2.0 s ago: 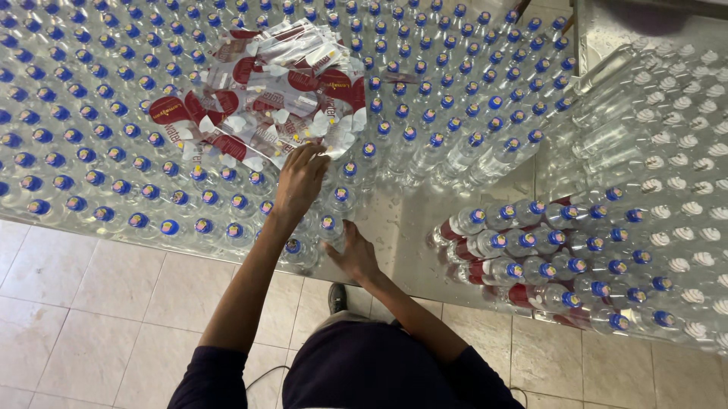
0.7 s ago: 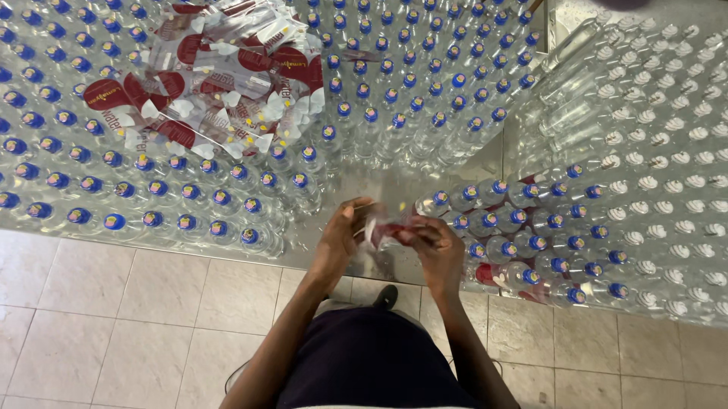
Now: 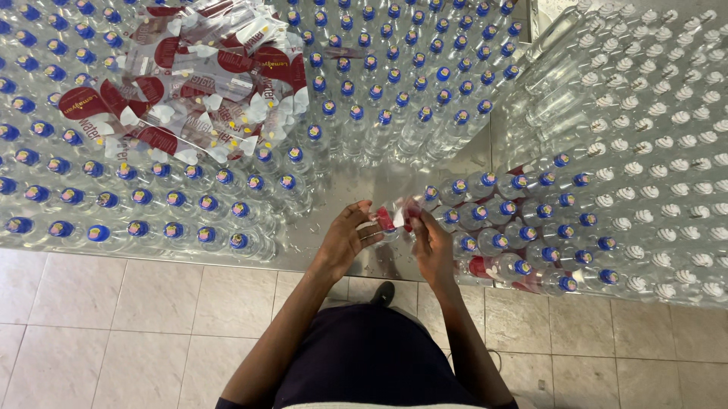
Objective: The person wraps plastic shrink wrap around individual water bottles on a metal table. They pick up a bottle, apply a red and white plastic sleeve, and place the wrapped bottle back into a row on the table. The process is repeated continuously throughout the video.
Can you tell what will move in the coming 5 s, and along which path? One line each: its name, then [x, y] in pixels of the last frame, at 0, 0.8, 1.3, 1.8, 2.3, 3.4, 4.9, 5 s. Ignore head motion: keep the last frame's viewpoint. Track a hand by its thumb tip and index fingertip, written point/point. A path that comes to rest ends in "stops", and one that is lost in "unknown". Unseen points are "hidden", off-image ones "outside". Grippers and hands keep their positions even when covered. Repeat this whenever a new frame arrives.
blue-capped water bottle: [390, 229] [390, 229] [387, 231] [387, 230] [399, 230] [412, 227] stops
blue-capped water bottle: [295, 193] [295, 193] [295, 193] [295, 193] [295, 193] [308, 205] [351, 221] [351, 221]
red and white plastic sleeve: [395, 217] [389, 229] [384, 242] [386, 239] [398, 240] [397, 233] stops
red and white plastic sleeve: hidden hidden hidden hidden hidden [222, 130] [344, 246] [364, 228]
left hand: [363, 210]/[370, 203] [360, 229]/[368, 205] [376, 248]/[372, 215] [390, 240]/[386, 209] [406, 239]/[398, 208] [223, 162]/[226, 142] [330, 238]/[317, 190] [307, 225]/[308, 184]
right hand: [413, 218]/[409, 204] [409, 240]/[407, 224] [376, 242]/[390, 229] [378, 244]/[390, 237] [388, 246]/[398, 243] [293, 217]/[322, 191] [362, 251]/[374, 226] [374, 229]/[389, 210]

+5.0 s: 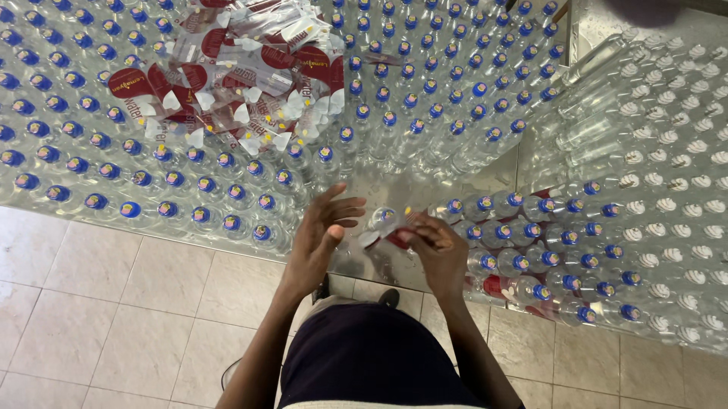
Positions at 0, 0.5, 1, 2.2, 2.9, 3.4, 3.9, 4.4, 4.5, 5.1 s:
blue-capped water bottle: [382, 224] [382, 224] [382, 224] [387, 221] [447, 259] [439, 264] stops
blue-capped water bottle: [329, 167] [329, 167] [329, 167] [329, 167] [329, 167] [329, 167] [327, 173] [365, 233] [366, 232] [373, 237]
red and white plastic sleeve: [390, 233] [398, 205] [386, 223] [387, 236] [424, 266] stops
red and white plastic sleeve: hidden hidden hidden hidden hidden hidden [234, 118] [236, 131] [238, 124] [143, 86]
left hand: [341, 224]/[343, 183] [360, 212]/[370, 208] [371, 242]/[372, 202] [394, 233]/[383, 205] [434, 286]/[422, 251] [270, 180]/[274, 161] [237, 144]/[241, 143] [202, 108]/[193, 107] [191, 101]/[181, 96] [113, 71]/[115, 72]
right hand: [399, 235]/[415, 217] [419, 210]/[420, 191] [397, 228]/[401, 205] [377, 239]/[387, 230] [423, 277]/[436, 284] [359, 245]/[365, 258] [312, 185]/[341, 165] [349, 240]/[385, 222] [352, 242]/[385, 223] [364, 251]/[393, 225]

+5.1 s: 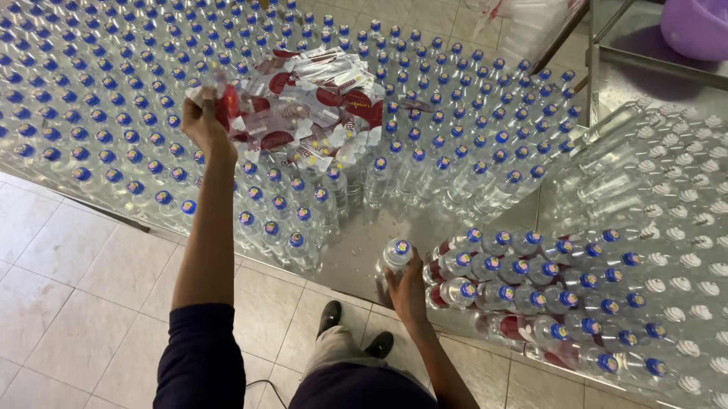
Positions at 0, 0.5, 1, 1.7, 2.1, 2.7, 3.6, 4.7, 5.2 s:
blue-capped water bottle: [395, 257] [395, 257] [395, 257] [395, 257] [395, 257] [395, 257] [395, 257] [399, 252] [425, 302]
red and white plastic sleeve: [227, 105] [319, 226] [381, 254] [412, 241] [416, 236] [417, 239] [399, 246] [397, 264] [414, 310]
left hand: [209, 91]/[210, 92] [323, 194]/[330, 184] [371, 240]/[370, 217] [367, 238]/[372, 231] [376, 243]/[383, 233] [380, 242]/[384, 228] [388, 266]/[396, 223] [408, 258]/[406, 234] [424, 323]/[426, 280]
right hand: [385, 268]/[415, 247] [404, 283]/[410, 261] [383, 275]/[399, 257] [420, 254]/[426, 241] [422, 254]/[426, 240] [423, 247]/[424, 234] [407, 255]/[410, 244] [388, 268]/[398, 256] [398, 302]/[422, 300]

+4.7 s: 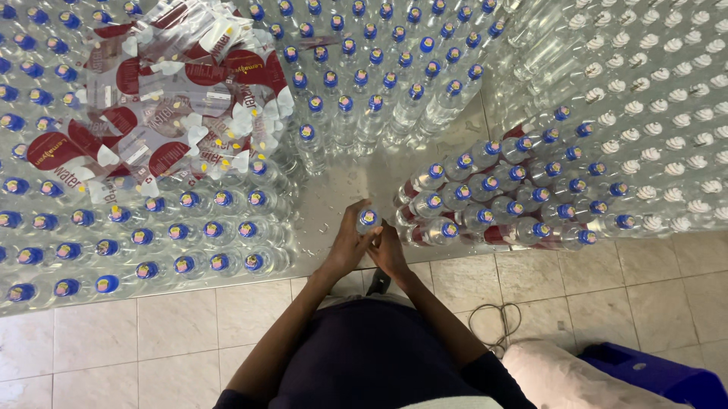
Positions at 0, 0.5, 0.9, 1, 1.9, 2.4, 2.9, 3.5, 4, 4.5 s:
blue-capped water bottle: [369, 224] [413, 262] [482, 247] stops
blue-capped water bottle: [439, 110] [439, 110] [439, 110] [439, 110] [388, 164] [353, 200] [349, 222] [344, 228] stops
red and white plastic sleeve: [371, 234] [405, 267] [464, 245] stops
red and white plastic sleeve: hidden hidden hidden hidden hidden [220, 132] [222, 135] [275, 164] [330, 210] [340, 195]
left hand: [381, 228]/[368, 201] [420, 280]/[406, 236] [424, 251]/[400, 218] [430, 245]/[399, 216] [225, 243]/[227, 224] [224, 158]/[228, 137] [222, 150]/[219, 149] [233, 175]/[222, 160] [336, 232]/[296, 194] [332, 214]/[325, 192]
right hand: [363, 236]/[367, 219] [386, 263]/[407, 251] [450, 250]/[475, 247] [458, 241]/[475, 249] [434, 98]/[448, 78] [359, 200]/[361, 185] [345, 224]/[352, 206] [305, 242]/[329, 196] [347, 236]/[364, 201] [358, 198]/[355, 190]

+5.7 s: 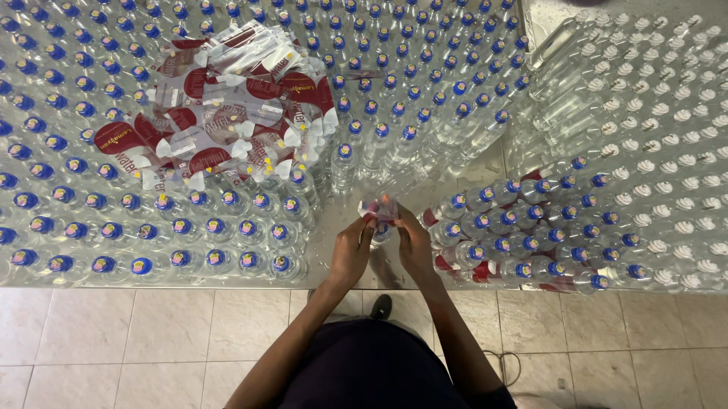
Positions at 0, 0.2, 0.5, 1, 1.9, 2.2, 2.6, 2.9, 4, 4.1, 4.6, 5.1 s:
blue-capped water bottle: [381, 233] [381, 233] [381, 233] [381, 233] [385, 234] [381, 233] [378, 234] [379, 235] [393, 213] [440, 185] [552, 144] [553, 150]
blue-capped water bottle: [390, 185] [390, 185] [390, 185] [390, 185] [390, 185] [390, 185] [390, 185] [390, 185] [390, 185] [395, 181] [402, 187] [376, 226]
red and white plastic sleeve: [380, 212] [379, 219] [379, 230] [380, 234] [380, 234] [376, 234] [375, 245] [377, 245] [384, 223] [421, 197] [538, 155] [537, 158]
left hand: [372, 224]/[378, 216] [369, 227]/[373, 218] [371, 237]/[372, 217] [377, 244]/[367, 215] [369, 236]/[370, 211] [375, 250]/[365, 216] [391, 245]/[369, 209] [389, 241]/[378, 212] [363, 202]/[363, 189] [375, 206]/[371, 188] [386, 222]/[375, 194] [385, 236]/[371, 206]
right hand: [397, 218]/[385, 204] [395, 226]/[385, 214] [374, 242]/[384, 218] [373, 247]/[387, 223] [377, 246]/[393, 226] [372, 247]/[390, 226] [368, 251]/[382, 232] [366, 250]/[381, 234] [404, 219]/[407, 202] [456, 191]/[458, 173] [558, 124]/[567, 119] [501, 115]/[513, 103]

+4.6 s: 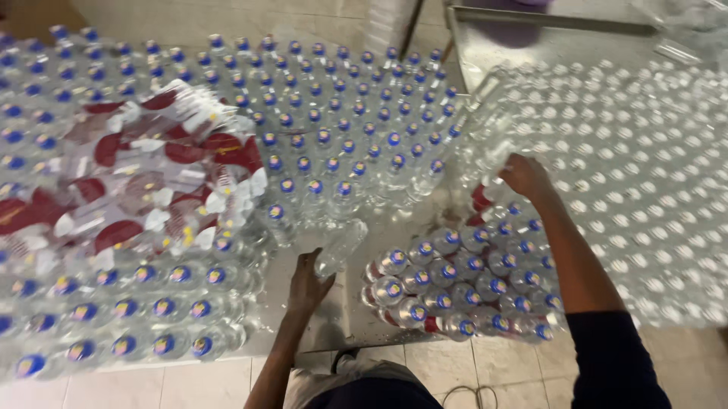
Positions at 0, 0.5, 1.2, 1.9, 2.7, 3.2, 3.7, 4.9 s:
blue-capped water bottle: [493, 189] [494, 194] [497, 203] stops
blue-capped water bottle: [340, 248] [319, 288] [325, 287] [325, 287] [325, 287] [325, 287] [325, 287] [318, 287]
red and white plastic sleeve: [298, 133] [298, 133] [270, 173] [311, 287] [321, 278] [317, 282] [314, 294] [318, 300]
left hand: [333, 278]/[320, 249] [325, 301]/[310, 269] [231, 309]/[240, 284] [309, 300]/[297, 282] [273, 279]/[290, 272] [295, 281]/[297, 265] [289, 301]/[292, 273] [324, 297]/[307, 267]
right hand: [498, 168]/[506, 163] [435, 169]/[448, 155] [286, 184]/[296, 170] [315, 315]/[336, 288] [339, 276]/[333, 249] [336, 285]/[330, 258] [333, 295]/[328, 269] [314, 304]/[321, 283]

